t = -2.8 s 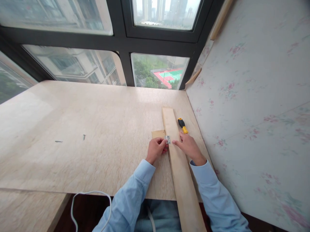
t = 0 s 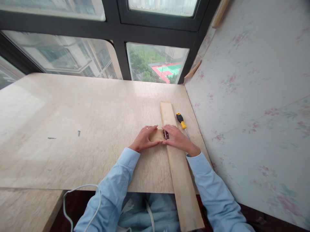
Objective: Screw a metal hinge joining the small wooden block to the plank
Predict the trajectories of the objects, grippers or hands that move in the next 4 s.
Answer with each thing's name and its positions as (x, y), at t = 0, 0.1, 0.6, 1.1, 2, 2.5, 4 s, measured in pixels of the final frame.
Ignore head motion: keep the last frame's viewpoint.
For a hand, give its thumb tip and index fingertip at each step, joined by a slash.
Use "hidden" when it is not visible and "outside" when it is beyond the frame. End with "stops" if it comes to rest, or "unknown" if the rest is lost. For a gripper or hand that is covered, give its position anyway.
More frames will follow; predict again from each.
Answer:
left hand: (160, 142)/(160, 125) (160, 142)/(160, 126) (161, 140)/(159, 124) (161, 140)/(154, 122) (163, 133)/(154, 127) (163, 132)/(154, 127) (164, 133)/(157, 129)
right hand: (162, 143)/(159, 128) (162, 143)/(160, 129) (162, 141)/(162, 133) (162, 142)/(160, 126) (162, 141)/(161, 125) (165, 137)/(162, 131) (165, 138)/(162, 133)

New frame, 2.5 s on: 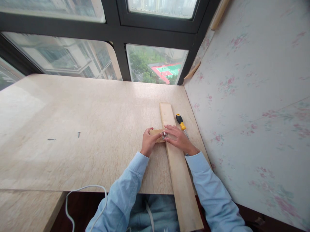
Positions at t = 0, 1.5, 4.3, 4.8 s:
small metal screw: (79, 135) (79, 135) hidden (75, 129)
right hand: (165, 138)/(162, 132) (165, 139)/(161, 134) (82, 137)/(80, 137) (75, 130)/(79, 129)

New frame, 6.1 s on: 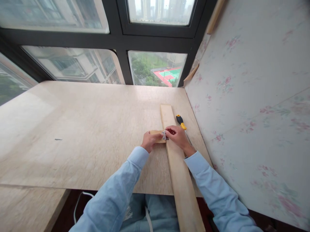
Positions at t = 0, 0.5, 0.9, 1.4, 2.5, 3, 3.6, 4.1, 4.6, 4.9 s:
right hand: (166, 131)/(165, 132) (165, 133)/(164, 135) (165, 133)/(164, 134) (165, 133)/(162, 132) (164, 133)/(163, 133) (172, 128)/(173, 126) (164, 132)/(160, 133) (167, 132)/(160, 132) (182, 124)/(181, 121) (180, 130)/(182, 129)

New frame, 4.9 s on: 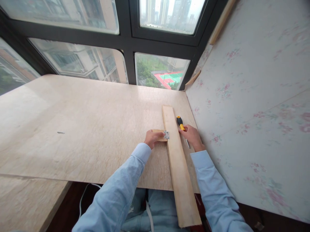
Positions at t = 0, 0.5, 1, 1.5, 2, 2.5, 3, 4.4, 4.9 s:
yellow and black screwdriver: (182, 127) (193, 117) (184, 115) (181, 113) (179, 114) (180, 114) (178, 115) (174, 118) (175, 118)
right hand: (180, 130)/(182, 130) (190, 121)/(188, 117) (177, 121)/(176, 116) (174, 121)/(174, 116) (173, 123)/(172, 117) (174, 122)/(172, 116) (172, 123)/(170, 118) (171, 126)/(169, 122) (168, 127)/(173, 118)

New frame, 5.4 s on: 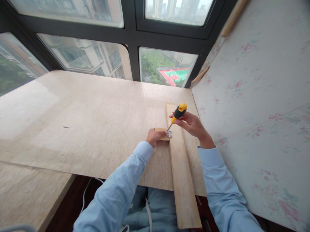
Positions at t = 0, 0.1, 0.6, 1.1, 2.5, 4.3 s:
yellow and black screwdriver: (175, 119) (174, 120) (175, 119) (174, 120) (175, 120) (187, 114)
right hand: (174, 122)/(172, 116) (172, 124)/(175, 118) (176, 121)/(175, 111) (168, 125)/(171, 115) (170, 125)/(173, 108) (185, 113)/(189, 102)

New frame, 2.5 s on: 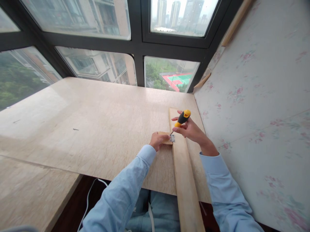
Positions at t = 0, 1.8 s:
yellow and black screwdriver: (178, 124) (189, 118)
right hand: (173, 128)/(176, 112) (188, 117)/(191, 107)

